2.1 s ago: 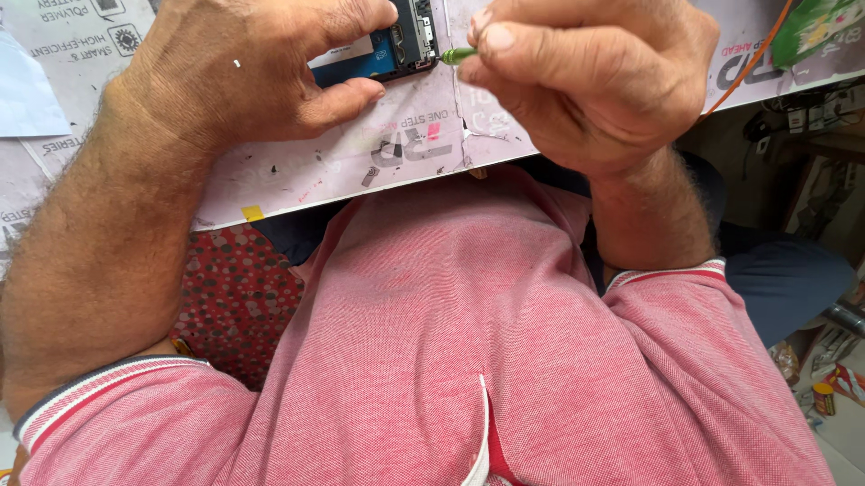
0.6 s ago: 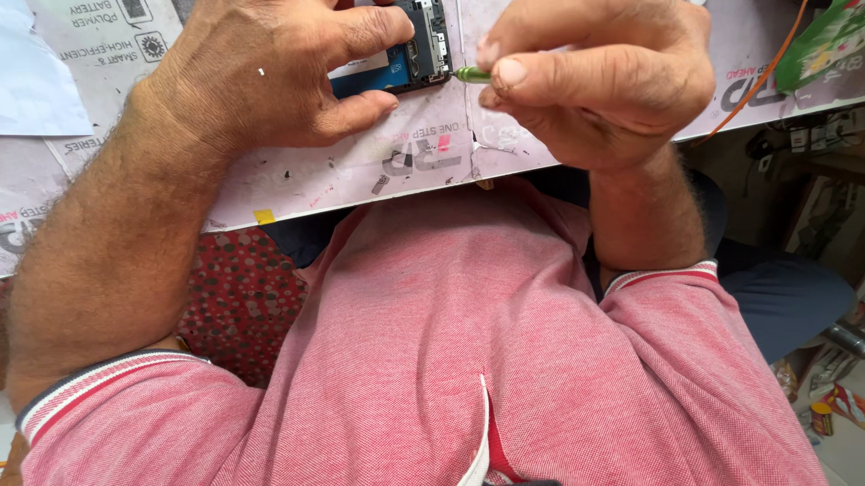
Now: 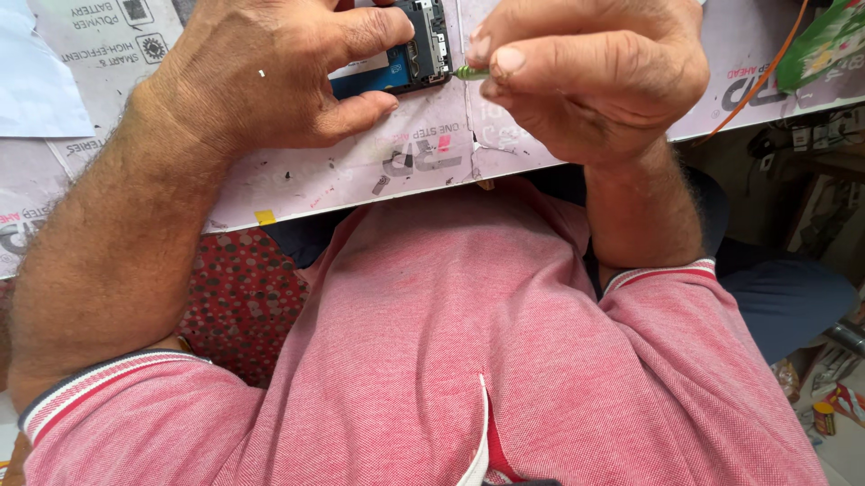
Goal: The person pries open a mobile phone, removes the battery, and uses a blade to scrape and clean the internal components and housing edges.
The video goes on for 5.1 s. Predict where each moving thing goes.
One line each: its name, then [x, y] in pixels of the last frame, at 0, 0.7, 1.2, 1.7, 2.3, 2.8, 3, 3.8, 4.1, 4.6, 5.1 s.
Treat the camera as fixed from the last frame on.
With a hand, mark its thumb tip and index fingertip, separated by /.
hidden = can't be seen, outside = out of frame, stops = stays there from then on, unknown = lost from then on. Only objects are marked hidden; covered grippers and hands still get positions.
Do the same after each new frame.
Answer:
thin yellow-green screwdriver: [480, 72] [484, 70] [483, 67] [482, 68] [482, 69] [483, 63] [489, 60] [497, 65] [491, 67] [484, 65] [479, 75]
right hand: [473, 78]/[505, 58] [473, 87]/[514, 64] [482, 68]/[508, 47] [492, 72]/[510, 58] [472, 71]/[497, 50] [491, 58]/[503, 42] [484, 56]/[492, 29] [479, 80]/[500, 40] [480, 100]/[513, 48] [487, 68]/[507, 53] [481, 96]/[504, 74]

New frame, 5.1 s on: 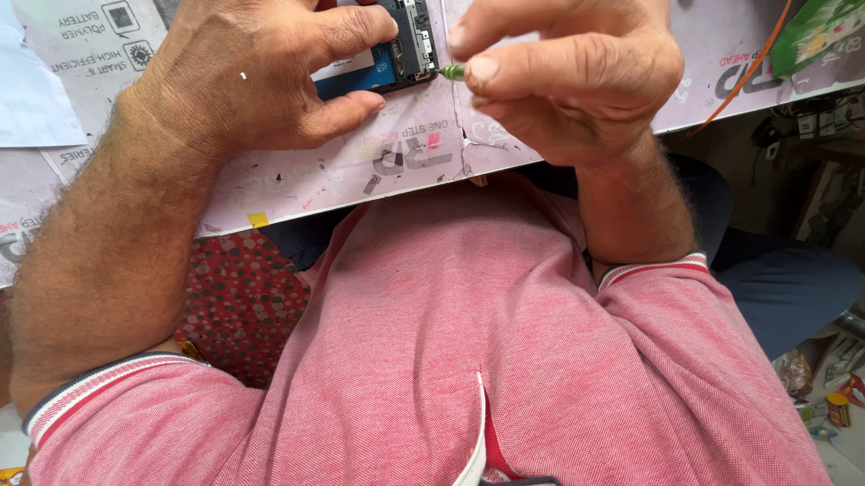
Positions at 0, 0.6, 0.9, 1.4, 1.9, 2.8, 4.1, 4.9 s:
thin yellow-green screwdriver: [461, 72] [463, 69] [459, 56] [485, 40] [477, 38] [456, 81] [484, 40] [475, 61]
right hand: [464, 92]/[485, 69] [462, 99]/[486, 61] [462, 52]/[479, 25] [481, 29]/[499, 7] [474, 32]/[495, 9] [453, 82]/[461, 49] [470, 43]/[504, 17] [458, 70]/[458, 31]

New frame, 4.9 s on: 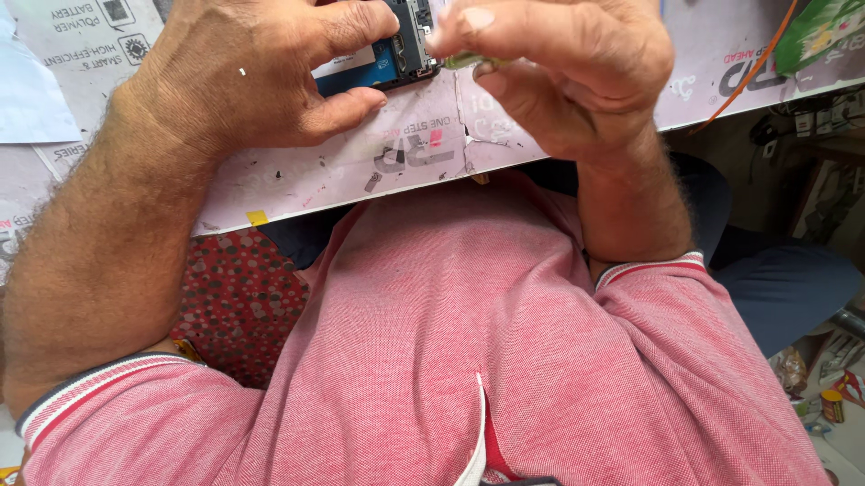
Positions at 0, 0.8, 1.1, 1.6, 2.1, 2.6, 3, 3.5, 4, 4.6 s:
black and white keypad mobile phone: [361, 57] [362, 56] [392, 44] [381, 40] [358, 19] [345, 12] [320, 14] [388, 43] [399, 66] [382, 74]
thin yellow-green screwdriver: [476, 58] [516, 20] [544, 18] [578, 3] [582, 6] [585, 10] outside [507, 7] [486, 8] [458, 3]
left hand: [371, 97]/[381, 32] [377, 95]/[384, 29] [369, 82]/[376, 44] [382, 106]/[384, 2] [357, 74]/outside [350, 61]/outside outside [392, 31]/outside outside outside
right hand: [458, 67]/[459, 28] [519, 14]/outside outside outside outside outside outside [421, 58]/outside [408, 54]/[427, 9] [390, 55]/[419, 13]

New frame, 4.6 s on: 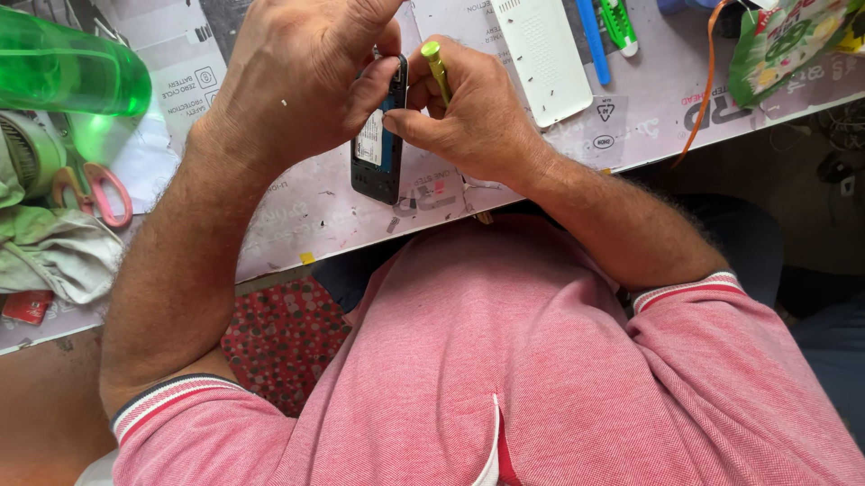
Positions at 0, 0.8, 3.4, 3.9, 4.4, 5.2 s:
black and white keypad mobile phone: [378, 132] [412, 81] hidden hidden hidden [415, 137]
thin yellow-green screwdriver: [441, 78] [447, 38] [547, 112] stops
green utility knife: [615, 16] [615, 16] [488, 180] [475, 182] [475, 181] [477, 200]
left hand: [379, 65]/outside [420, 109]/[365, 43] unknown
right hand: [391, 120]/[410, 89] [430, 47]/[410, 6] [508, 209]/[495, 167] [495, 209]/[482, 169] [493, 210]/[483, 170] [487, 207]/[471, 190]

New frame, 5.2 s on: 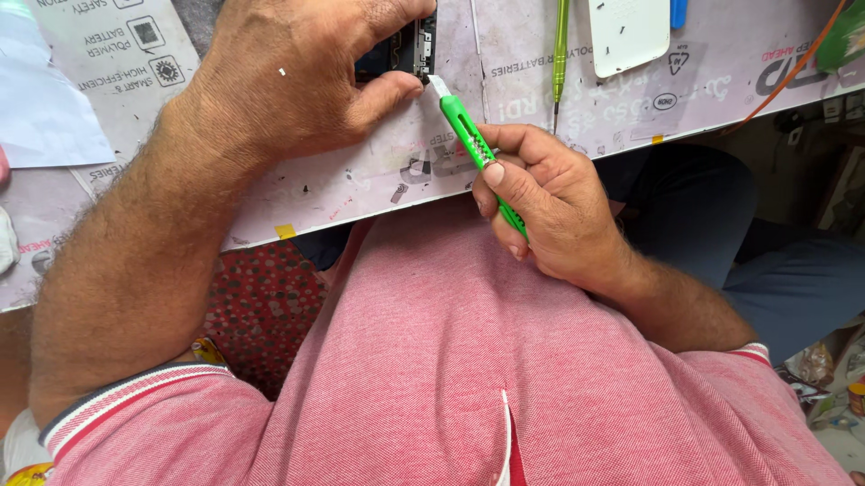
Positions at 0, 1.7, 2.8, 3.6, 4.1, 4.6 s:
black and white keypad mobile phone: [376, 49] [328, 10] outside outside outside outside
green utility knife: [481, 155] hidden outside stops
left hand: [407, 90]/[414, 15] [353, 58]/[310, 13] outside unknown
right hand: [496, 167]/[471, 141] outside/[492, 6] outside unknown

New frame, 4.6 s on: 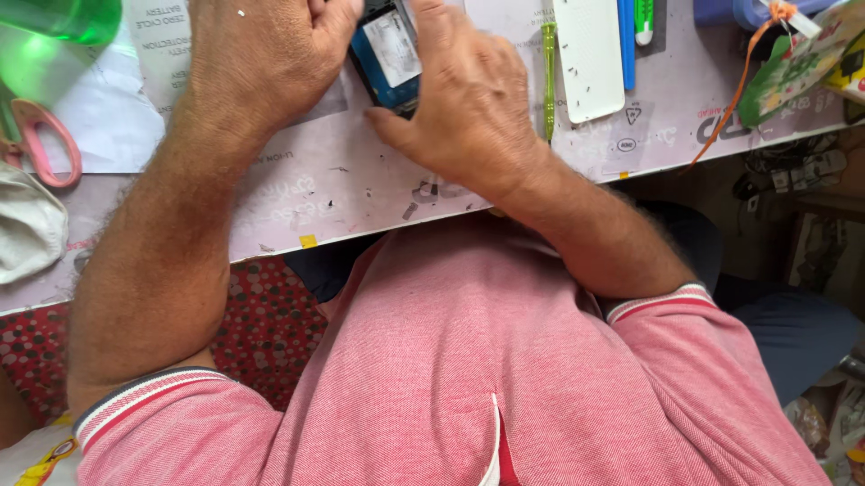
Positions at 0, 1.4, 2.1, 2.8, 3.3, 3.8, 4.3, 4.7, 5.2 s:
black and white keypad mobile phone: [387, 54] [406, 18] [403, 24] [402, 30] [396, 27] [389, 30] [392, 20] stops
left hand: outside/[328, 20] outside outside [326, 1]/outside outside outside [323, 5]/outside [332, 10]/outside [316, 13]/outside
right hand: [380, 108]/outside [410, 96]/outside [410, 106]/outside [410, 111]/outside [398, 113]/outside [390, 114]/outside [391, 106]/outside stops

